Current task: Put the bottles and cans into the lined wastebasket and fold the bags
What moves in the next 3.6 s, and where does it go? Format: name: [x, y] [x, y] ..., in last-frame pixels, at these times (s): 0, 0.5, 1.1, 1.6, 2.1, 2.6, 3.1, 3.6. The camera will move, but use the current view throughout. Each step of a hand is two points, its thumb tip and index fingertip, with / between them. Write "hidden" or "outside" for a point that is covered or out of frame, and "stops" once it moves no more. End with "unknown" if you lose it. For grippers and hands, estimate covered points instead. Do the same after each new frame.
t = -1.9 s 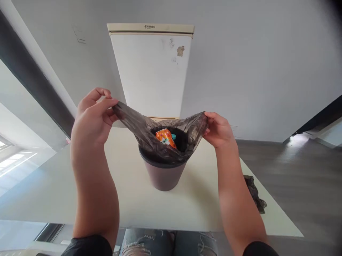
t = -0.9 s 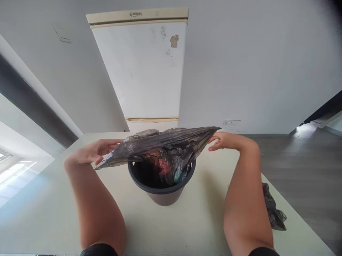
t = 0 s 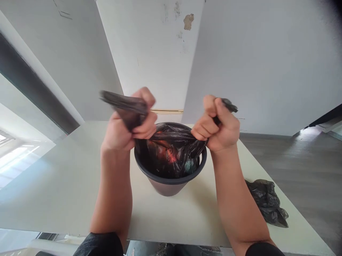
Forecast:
black trash bag filled with bottles and cans: [170, 149] [178, 147] [177, 148] [176, 150] [175, 152] [178, 152] [176, 154] [173, 152]
left hand: [151, 103]/[145, 113] [179, 124]/[183, 119] [169, 123]/[178, 119] [179, 135]/[187, 139] [179, 125]/[177, 120] [172, 123]/[183, 124] [172, 124]/[159, 138] [170, 110]/[169, 126]
right hand: [217, 99]/[207, 114] [186, 115]/[187, 123] [186, 129]/[186, 135] [175, 140]/[176, 133] [180, 111]/[187, 121] [179, 114]/[184, 113] [182, 136]/[187, 132] [174, 132]/[179, 141]

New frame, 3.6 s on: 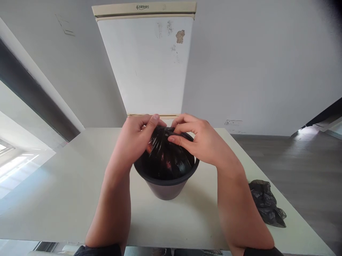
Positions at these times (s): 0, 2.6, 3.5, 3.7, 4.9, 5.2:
black trash bag filled with bottles and cans: [168, 154] hidden hidden [228, 154] [222, 170] [222, 170]
mauve plastic wastebasket: [167, 172] hidden [167, 164] [167, 163] [169, 173] [169, 173]
empty black bin liner: [267, 203] [267, 203] [267, 203] [267, 203] [251, 153] [199, 127]

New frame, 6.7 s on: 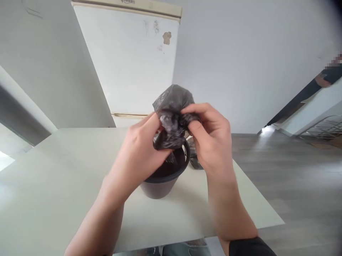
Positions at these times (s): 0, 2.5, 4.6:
empty black bin liner: [173, 119] [143, 163] hidden
left hand: [185, 141]/[173, 129] [69, 85]/[94, 87] [146, 112]/[126, 90]
right hand: [187, 117]/[184, 111] [153, 152]/[149, 156] unknown

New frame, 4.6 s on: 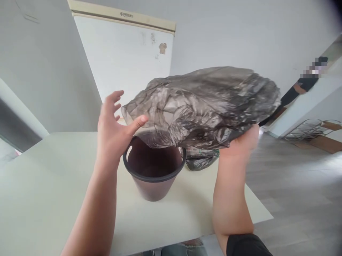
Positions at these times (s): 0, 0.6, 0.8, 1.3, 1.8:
empty black bin liner: hidden [174, 120] [165, 126] [175, 132] [222, 154]
left hand: [146, 115]/[127, 95] [116, 95]/[121, 119] [113, 95]/[124, 124] [174, 136]/[150, 130] [166, 150]/[188, 158]

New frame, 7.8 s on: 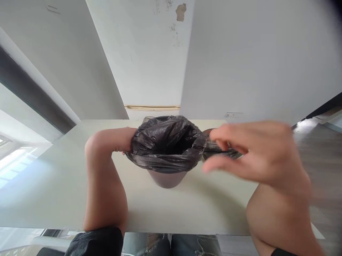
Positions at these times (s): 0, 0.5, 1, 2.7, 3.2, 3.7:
mauve plastic wastebasket: [167, 162] [167, 162] [167, 162] [167, 152] [178, 132] [181, 132]
empty black bin liner: [166, 143] [163, 143] [159, 143] [170, 149] [177, 122] [185, 122]
right hand: [200, 156]/[217, 147] [195, 161]/[200, 175] [186, 168]/[197, 179] [194, 129]/[186, 122] [200, 112]/[199, 106] [236, 126]/[235, 124]

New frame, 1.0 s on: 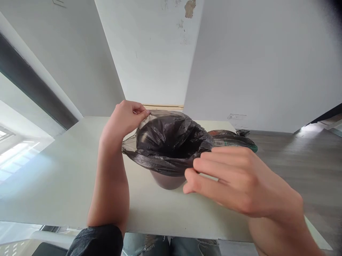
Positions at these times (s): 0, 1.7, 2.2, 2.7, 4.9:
black trash bag filled with bottles and cans: [231, 141] [231, 141] [231, 141] [228, 148] [180, 155]
mauve plastic wastebasket: [170, 162] [171, 153] [183, 133] [187, 132] [215, 122]
empty black bin liner: [168, 144] [177, 150] [183, 122] [192, 123] [217, 114]
left hand: [149, 113]/[147, 117] [139, 152]/[148, 137] unknown
right hand: [193, 171]/[205, 183] [200, 130]/[191, 122] [206, 113]/[205, 106] [242, 128]/[240, 126] [188, 142]/[180, 149]

